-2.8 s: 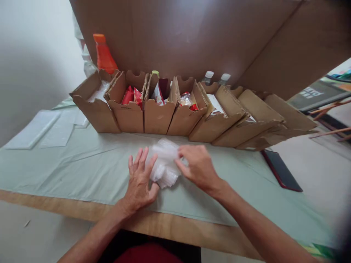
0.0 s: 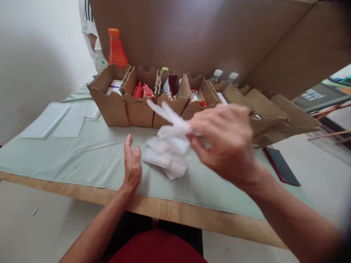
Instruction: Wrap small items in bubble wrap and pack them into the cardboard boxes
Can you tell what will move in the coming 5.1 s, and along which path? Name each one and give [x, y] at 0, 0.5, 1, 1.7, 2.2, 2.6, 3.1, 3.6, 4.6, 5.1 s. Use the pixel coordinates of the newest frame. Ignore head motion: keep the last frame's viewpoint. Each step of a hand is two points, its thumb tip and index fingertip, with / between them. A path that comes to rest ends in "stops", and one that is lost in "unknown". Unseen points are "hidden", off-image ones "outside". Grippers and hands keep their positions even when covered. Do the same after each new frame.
folded bubble wrap sheet: [171, 121] [168, 155] [171, 152] [62, 118] [66, 119] stops
left hand: [138, 147]/[131, 134] [162, 167]/[144, 144] [175, 162]/[160, 139] [62, 125]/[47, 106] [80, 143]/[58, 121] [68, 135]/[58, 117] [85, 173]/[75, 156] [146, 156]/[146, 139] [214, 177]/[216, 163] [222, 222]/[235, 204]
right hand: [185, 131]/[181, 132] [189, 143]/[189, 129] [180, 152]/[176, 142] [73, 117]/[80, 103] [107, 134]/[104, 123] [101, 135]/[95, 124] [102, 147]/[101, 141] [146, 168]/[145, 163] [225, 179]/[225, 166] [274, 179]/[278, 171]

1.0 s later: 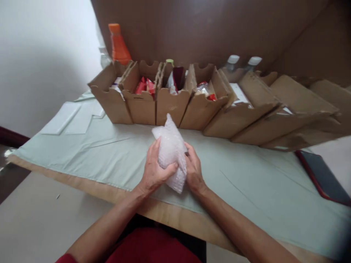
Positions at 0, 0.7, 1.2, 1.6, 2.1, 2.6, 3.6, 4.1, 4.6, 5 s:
folded bubble wrap sheet: [172, 152] [71, 116] [76, 117] stops
left hand: [175, 163]/[161, 138] [71, 122]/[60, 105] [87, 139]/[69, 118] [79, 132]/[71, 115] [90, 167]/[81, 151] [146, 155]/[147, 137] [225, 184]/[228, 168] [231, 239]/[250, 220] [232, 236]/[250, 219] [234, 242]/[250, 219]
right hand: [181, 153]/[179, 142] [79, 115]/[87, 102] [112, 131]/[110, 121] [107, 132]/[102, 121] [107, 144]/[107, 138] [146, 167]/[146, 162] [239, 188]/[240, 173] [314, 196]/[321, 186] [323, 186]/[342, 186] [323, 187]/[343, 187]

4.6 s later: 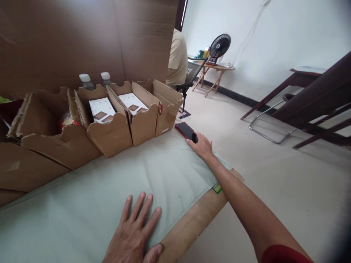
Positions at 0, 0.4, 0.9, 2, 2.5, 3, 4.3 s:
cardboard bin with red snack packets: [166, 107] [166, 107] [166, 107] [168, 102] [166, 105] [168, 107] [157, 177]
left hand: [159, 240]/[161, 208] [161, 245]/[161, 209] [162, 244]/[161, 208] [154, 228]/[157, 204] [158, 224]/[163, 202] [169, 223]/[170, 196] outside/[149, 224]
right hand: [187, 139]/[193, 132] [187, 140]/[193, 133] [186, 121]/[190, 107] [167, 120]/[168, 113] [164, 120]/[162, 114] [167, 121]/[167, 113] [220, 142]/[219, 133]

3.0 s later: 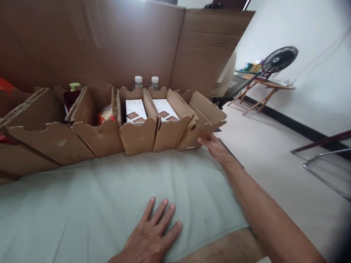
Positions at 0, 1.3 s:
cardboard bin with red snack packets: [202, 121] [181, 204]
left hand: [174, 256]/[181, 223] outside/[153, 248]
right hand: [197, 137]/[198, 127] [304, 204]/[302, 189]

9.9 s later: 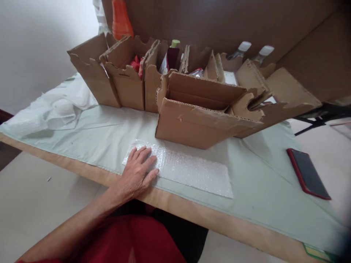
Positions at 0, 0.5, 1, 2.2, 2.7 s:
long bubble wrap strip: [181, 168] [173, 166] [182, 169] [174, 169] [170, 170]
left hand: [155, 168]/[156, 159] [163, 172]/[168, 162] [144, 159]/[146, 149] [140, 177]/[150, 167] [128, 158]/[126, 160]

